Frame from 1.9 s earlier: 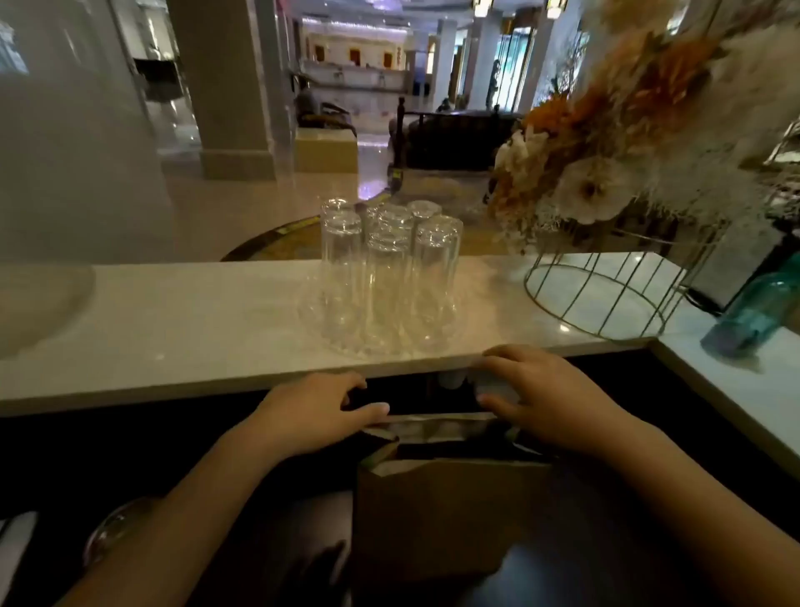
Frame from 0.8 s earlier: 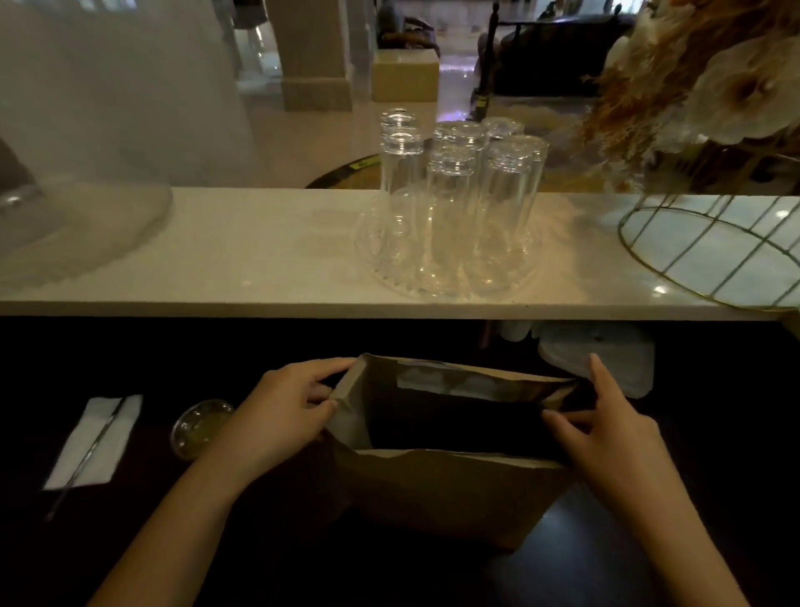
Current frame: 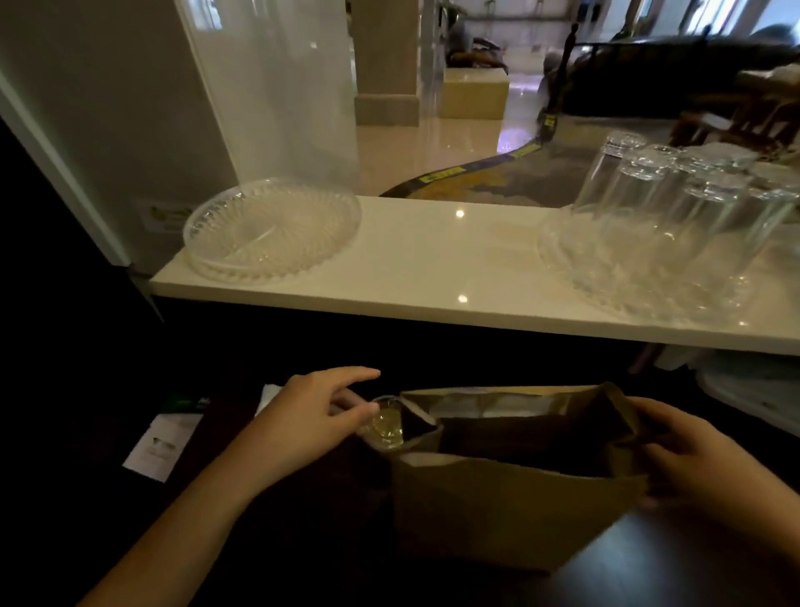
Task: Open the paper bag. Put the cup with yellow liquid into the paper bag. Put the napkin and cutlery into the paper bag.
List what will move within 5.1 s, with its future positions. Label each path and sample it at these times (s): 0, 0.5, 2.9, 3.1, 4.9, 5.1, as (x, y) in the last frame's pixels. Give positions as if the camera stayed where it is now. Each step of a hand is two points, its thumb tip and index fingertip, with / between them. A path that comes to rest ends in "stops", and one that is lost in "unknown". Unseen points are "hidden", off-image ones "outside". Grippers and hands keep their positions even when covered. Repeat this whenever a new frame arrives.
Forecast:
brown paper bag: (512, 473) (535, 473) (414, 389) (406, 397) (389, 392) (387, 416)
white napkin with dark cutlery: (268, 399) (268, 399) (268, 399) (268, 399) hidden (487, 336)
left hand: (378, 405)/(388, 365) (386, 462)/(424, 407) (388, 432)/(403, 432) (431, 386)/(456, 376) unknown
right hand: (636, 450)/(605, 417) (685, 487)/(644, 437) (502, 403)/(494, 344) (503, 400)/(482, 341) (490, 397)/(466, 352) (495, 401)/(475, 395)

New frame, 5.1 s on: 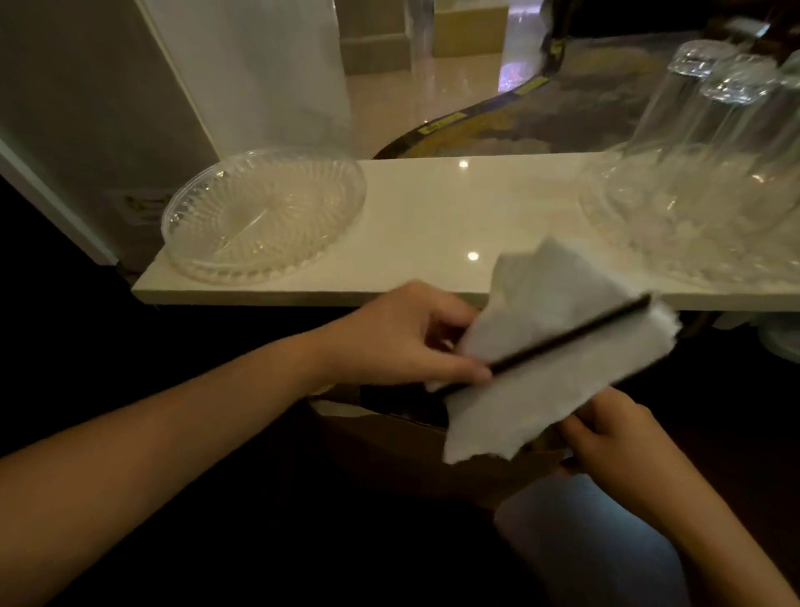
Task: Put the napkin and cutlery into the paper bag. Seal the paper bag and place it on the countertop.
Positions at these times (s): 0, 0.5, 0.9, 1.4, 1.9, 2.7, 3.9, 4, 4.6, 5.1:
brown paper bag: (425, 444) (446, 415) (446, 411) (423, 421) (416, 432) (415, 424) (419, 448) stops
white napkin with dark cutlery: (556, 347) (447, 418) (430, 429) hidden hidden hidden hidden hidden hidden hidden
left hand: (485, 357)/(490, 345) (422, 419)/(427, 403) (409, 425)/(419, 404) (231, 360)/(284, 348) (360, 433)/(340, 391) (364, 373)/(367, 352) (481, 382)/(486, 374) (458, 385)/(464, 378) (345, 389)/(355, 381) (337, 379)/(340, 381)
right hand: (554, 409)/(533, 410) (549, 414)/(526, 346) (540, 412)/(532, 348) (552, 405)/(529, 368) (490, 459)/(502, 417) (472, 374)/(473, 372) (479, 389)/(480, 394) (486, 393)/(489, 398) (503, 392)/(499, 396) (512, 378)/(516, 385)

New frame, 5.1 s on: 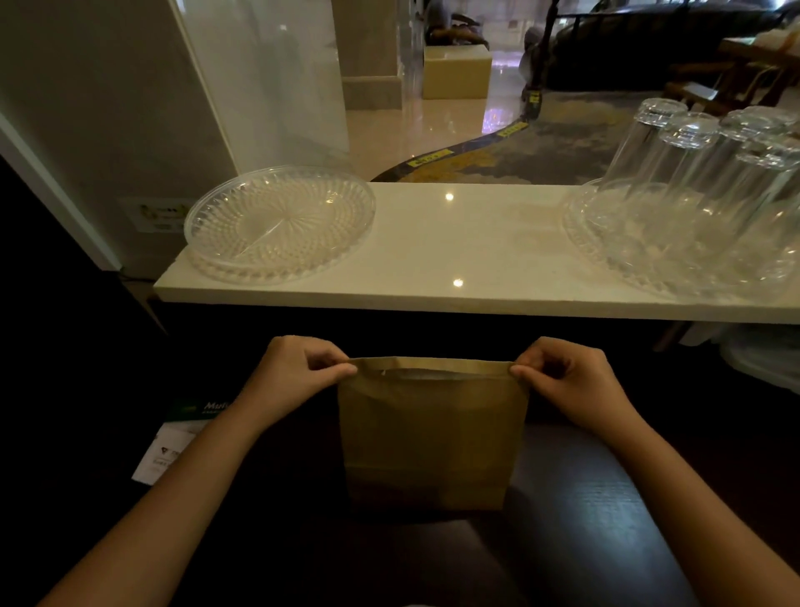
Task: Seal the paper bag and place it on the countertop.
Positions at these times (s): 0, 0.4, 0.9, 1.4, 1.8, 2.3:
brown paper bag: (431, 433) (433, 442) (440, 397) (489, 94) (504, 44) (472, 161)
left hand: (354, 369)/(359, 368) (357, 457)/(345, 406) (359, 415)/(347, 355) (357, 129)/(357, 26) (402, 58)/outside (398, 171)/(392, 121)
right hand: (511, 371)/(516, 373) (514, 457)/(507, 420) (528, 413)/(522, 375) (626, 111)/(646, 31) (614, 42)/outside (553, 164)/(552, 133)

